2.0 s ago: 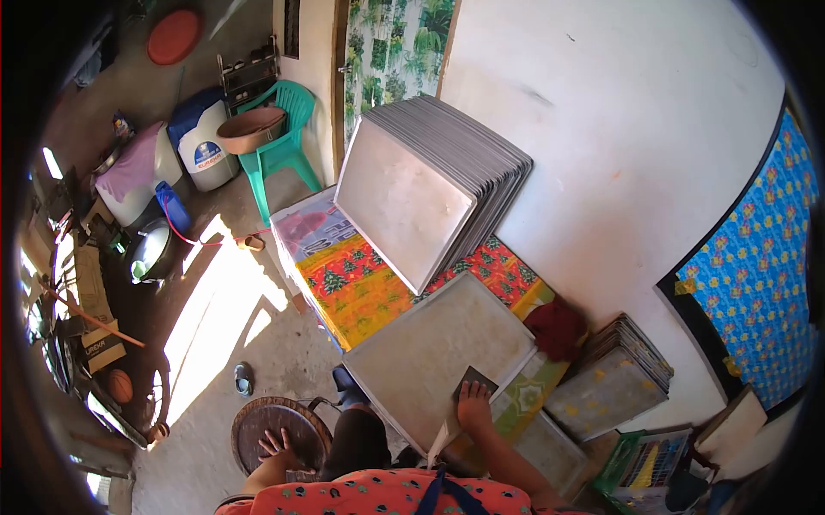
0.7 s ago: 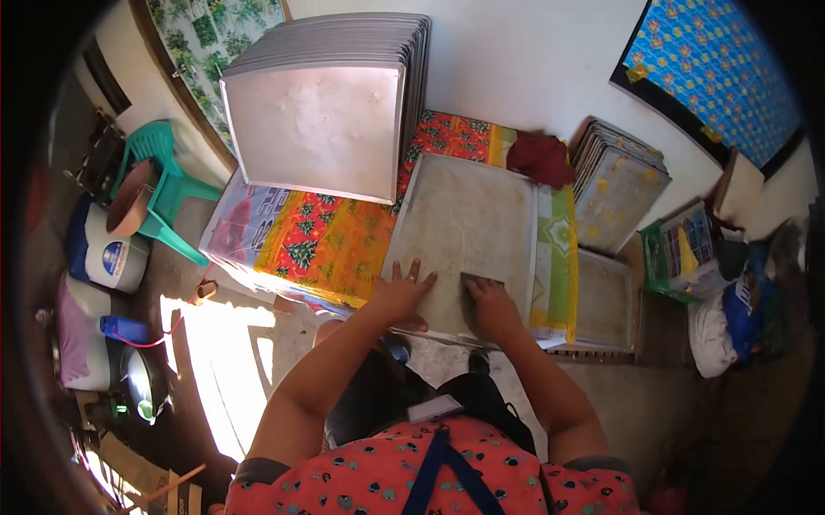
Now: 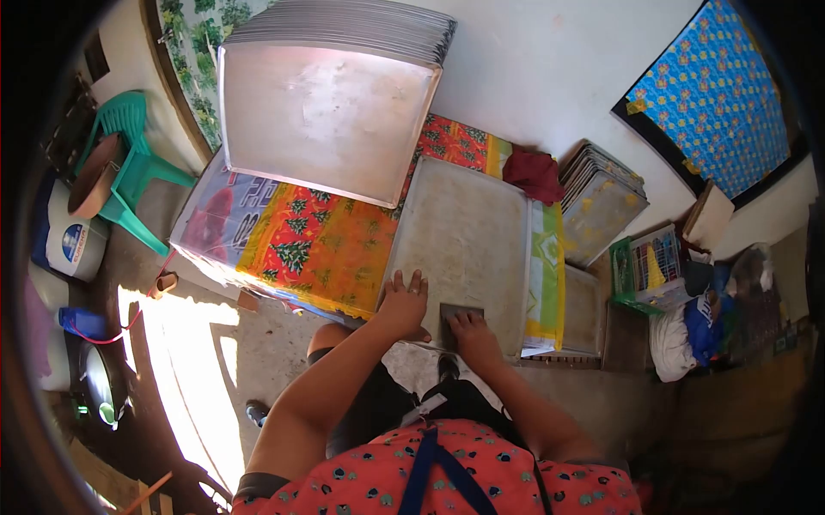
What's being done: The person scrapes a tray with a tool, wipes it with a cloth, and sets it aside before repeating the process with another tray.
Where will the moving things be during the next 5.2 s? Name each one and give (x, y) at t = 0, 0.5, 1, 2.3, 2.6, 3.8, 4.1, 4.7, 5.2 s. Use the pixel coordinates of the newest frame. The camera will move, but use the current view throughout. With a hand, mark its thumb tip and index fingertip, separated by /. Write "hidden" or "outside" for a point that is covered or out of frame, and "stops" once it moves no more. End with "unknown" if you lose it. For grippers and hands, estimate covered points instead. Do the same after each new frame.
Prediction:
dark rectangular scraper: (462, 319) (460, 324) (479, 346) (487, 336) (486, 243) (481, 253) (461, 347) (514, 292) (494, 295)
right hand: (459, 335)/(451, 316) (459, 341)/(450, 320) (478, 362)/(470, 341) (485, 353)/(477, 336) (487, 251)/(482, 241) (480, 263)/(474, 252) (467, 368)/(452, 347) (514, 287)/(515, 281) (495, 289)/(500, 285)

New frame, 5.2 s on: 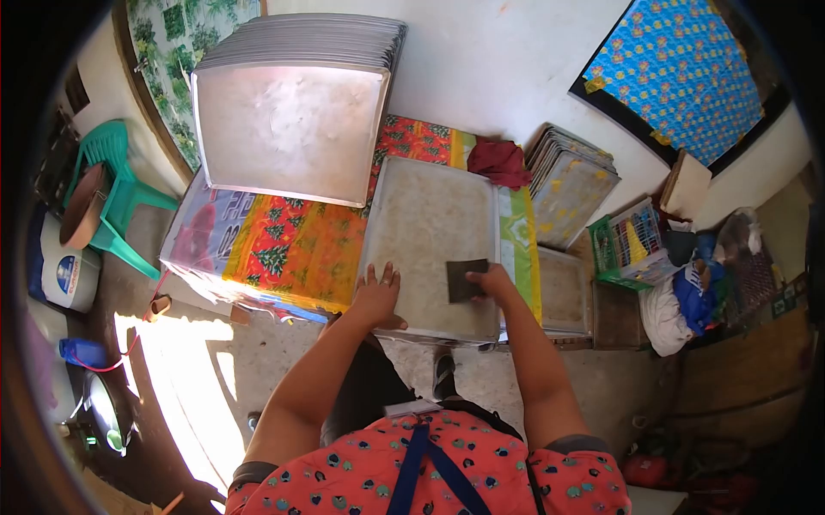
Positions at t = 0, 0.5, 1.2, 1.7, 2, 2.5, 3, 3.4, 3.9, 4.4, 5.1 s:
dark rectangular scraper: (467, 279) (454, 274) (461, 322) (466, 317) (469, 308) (432, 323) (432, 293) (425, 280) (421, 264) (414, 249) (410, 267)
right hand: (466, 273)/(472, 270) (454, 271)/(457, 264) (471, 336)/(462, 319) (467, 336)/(458, 317) (473, 322)/(462, 304) (438, 339)/(424, 319) (435, 302)/(423, 287) (430, 290)/(421, 278) (424, 267)/(414, 258) (422, 254)/(410, 243) (410, 275)/(402, 265)

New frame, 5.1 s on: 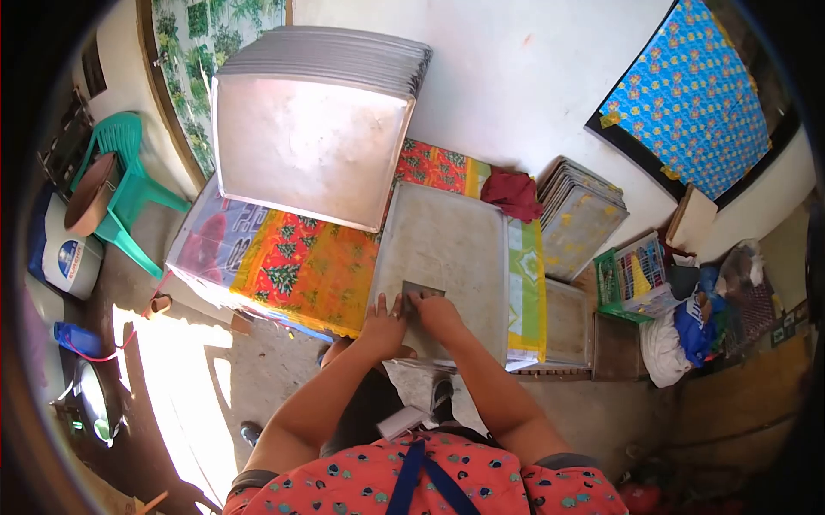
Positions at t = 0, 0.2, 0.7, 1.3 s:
dark rectangular scraper: (420, 296) (426, 274) (431, 306) (430, 294)
right hand: (420, 304)/(413, 294) (430, 284)/(422, 272) (427, 320)/(422, 301) (430, 306)/(422, 291)

